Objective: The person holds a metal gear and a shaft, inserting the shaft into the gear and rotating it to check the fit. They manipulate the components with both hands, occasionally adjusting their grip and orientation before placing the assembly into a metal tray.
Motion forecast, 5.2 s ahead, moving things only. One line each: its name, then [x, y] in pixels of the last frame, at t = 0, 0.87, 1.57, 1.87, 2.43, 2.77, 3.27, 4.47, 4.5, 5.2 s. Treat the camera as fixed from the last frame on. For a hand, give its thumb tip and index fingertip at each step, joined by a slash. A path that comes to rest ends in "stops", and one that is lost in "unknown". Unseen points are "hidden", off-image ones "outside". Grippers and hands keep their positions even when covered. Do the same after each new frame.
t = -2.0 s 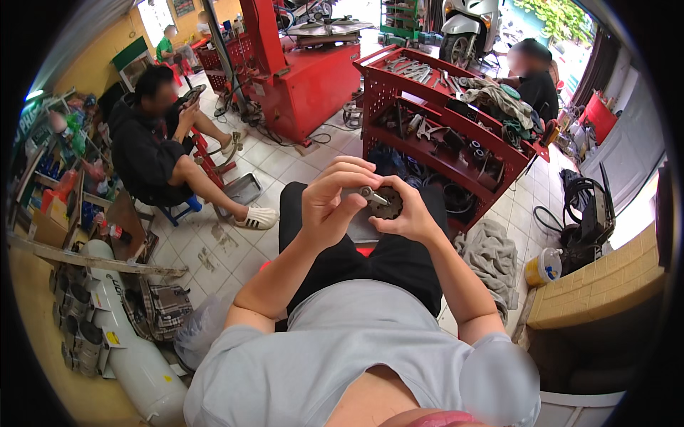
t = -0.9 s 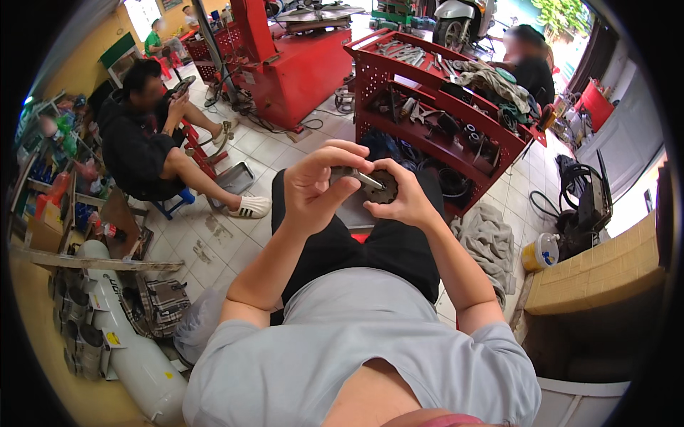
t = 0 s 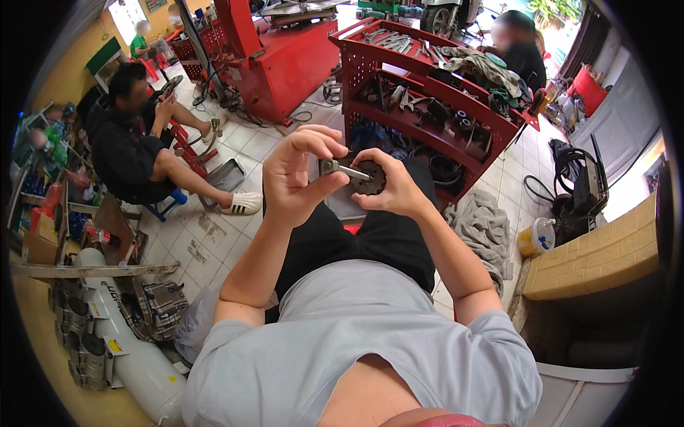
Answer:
left hand: [337, 174]/[338, 148] [336, 182]/[341, 146] [336, 177]/[347, 155] [331, 173]/[355, 155] [338, 179]/[349, 154] [332, 178]/[333, 153] [333, 170]/[316, 138] [344, 170]/[328, 135] [347, 170]/[330, 133] [344, 171]/[341, 140]

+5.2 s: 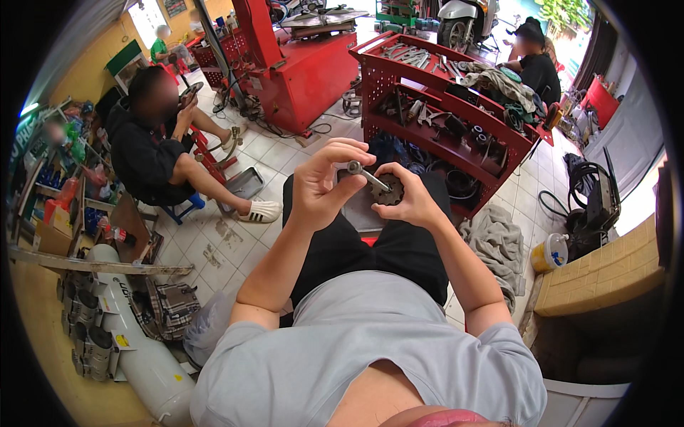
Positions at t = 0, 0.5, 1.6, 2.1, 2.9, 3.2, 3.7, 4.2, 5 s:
toothed metal gear assembly: [387, 190] [386, 191] [386, 191] [381, 195] [379, 199] [385, 206] [379, 197] [376, 196] [375, 186]
metal shaft with socket-like head: [369, 177] [370, 176] [386, 158] [400, 186] [396, 198] [410, 206] [403, 186] [389, 187] [386, 180]
left hand: [365, 183]/[363, 153] [364, 177]/[367, 155] [403, 204]/[389, 150] [395, 212]/[391, 186] [397, 207]/[389, 187] [402, 214]/[396, 193] [396, 204]/[386, 186] [394, 205]/[376, 181] [392, 196]/[375, 172]
right hand: [378, 207]/[378, 175] [376, 209]/[377, 177] [370, 208]/[381, 170] [389, 208]/[405, 169] [402, 203]/[395, 180] [409, 214]/[422, 195] [395, 190]/[402, 172] [398, 192]/[397, 175] [402, 178]/[398, 170]

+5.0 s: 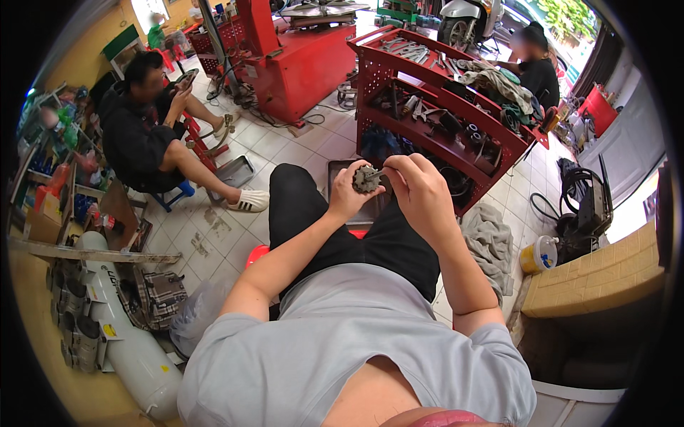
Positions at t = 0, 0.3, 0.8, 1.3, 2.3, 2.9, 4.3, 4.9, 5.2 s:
toothed metal gear assembly: [367, 179] [371, 185] [374, 199] [370, 182] [373, 189] [373, 194] [369, 187] stops
metal shaft with socket-like head: [378, 173] [386, 172] [383, 181] [382, 167] [387, 174] [386, 188] [376, 180] stops
left hand: [383, 190]/[366, 165] [384, 199]/[374, 175] [370, 195]/[379, 189] [364, 180]/[369, 168] [390, 203]/[379, 174] [390, 209]/[382, 175] [386, 201]/[374, 171] stops
right hand: [394, 172]/[391, 164] [398, 164]/[398, 153] [389, 169]/[389, 158] [383, 165]/[398, 160] [382, 176]/[393, 156] [374, 192]/[390, 173] [381, 182]/[380, 167] stops

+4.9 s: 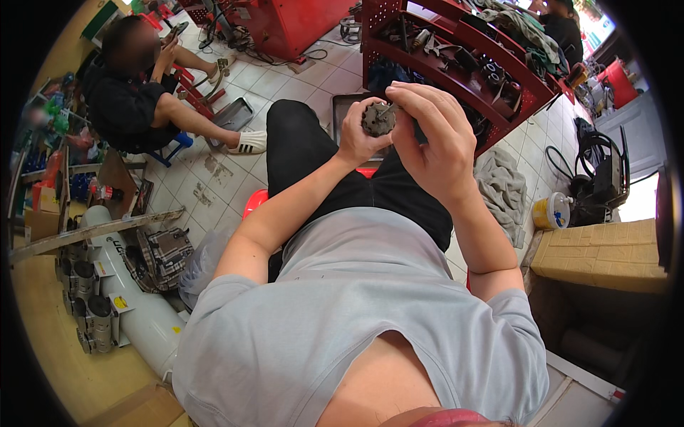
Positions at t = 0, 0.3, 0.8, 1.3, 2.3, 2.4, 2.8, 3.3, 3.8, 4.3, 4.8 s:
right hand: [393, 113]/[390, 93] [397, 109]/[393, 91] [393, 108]/[396, 86] [398, 105]/[401, 83] [409, 101]/[406, 80] [409, 101]/[407, 79] [405, 99]/[401, 79] [404, 96]/[398, 78] [405, 97]/[400, 80] [409, 96]/[399, 73] [408, 88]/[405, 70]

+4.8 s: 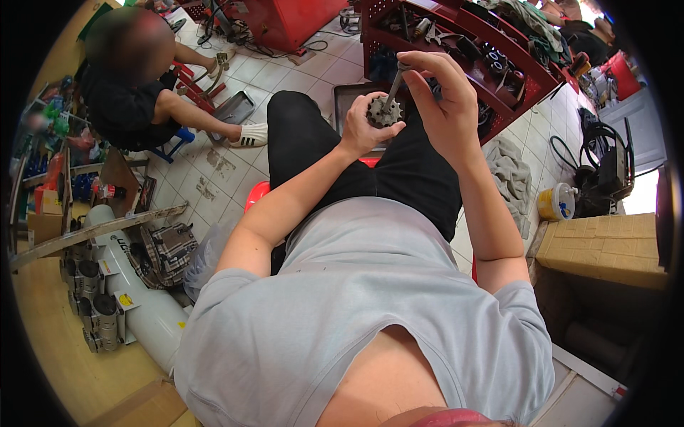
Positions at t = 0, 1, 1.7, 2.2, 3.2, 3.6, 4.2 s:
toothed metal gear assembly: [384, 112] [384, 113] [385, 115] [385, 115] [385, 115] [386, 114] [365, 106]
metal shaft with socket-like head: [395, 85] [402, 88] [407, 85] [397, 70] [392, 71] [400, 59] [381, 72]
left hand: [402, 126]/[385, 97] [402, 126]/[386, 100] [396, 129]/[388, 104] [399, 130]/[398, 110] [398, 129]/[398, 108] [396, 124]/[397, 105] [340, 83]/[367, 87]
right hand: [409, 75]/[405, 56] [420, 70]/[415, 56] [426, 67]/[426, 52] [408, 30]/[398, 19] [387, 21]/[393, 11] [425, 1]/[389, 4] [387, 43]/[393, 36]

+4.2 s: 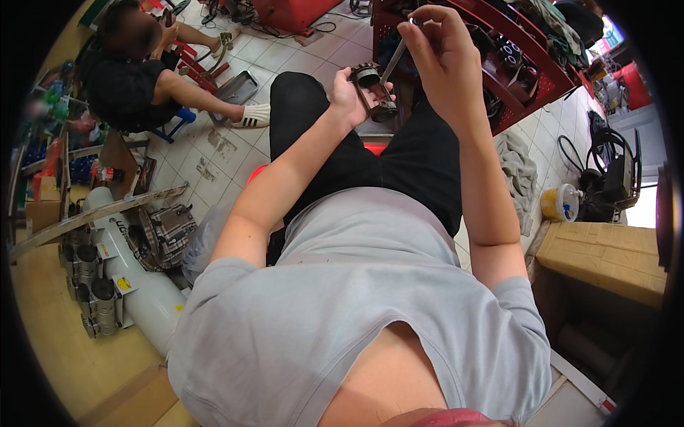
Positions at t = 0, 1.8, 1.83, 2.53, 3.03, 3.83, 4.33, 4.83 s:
toothed metal gear assembly: [373, 91] [372, 89] [373, 89] [378, 96] [379, 100] [378, 103] [382, 104] [366, 97]
metal shaft with socket-like head: [395, 57] [395, 79] [395, 80] [399, 77] [408, 91] [428, 93] [414, 96] [405, 93]
left hand: [348, 66]/[376, 71] [343, 60]/[373, 70] [345, 60]/[375, 71] [355, 64]/[380, 77] [359, 68]/[385, 82] [358, 70]/[381, 85] [361, 71]/[385, 86] [337, 72]/[364, 80]
right hand: [403, 26]/[410, 20] [402, 56]/[415, 39] [401, 56]/[415, 39] [403, 53]/[414, 42] [398, 55]/[428, 58] [438, 33]/[462, 67] [418, 39]/[446, 73] [421, 51]/[446, 80]

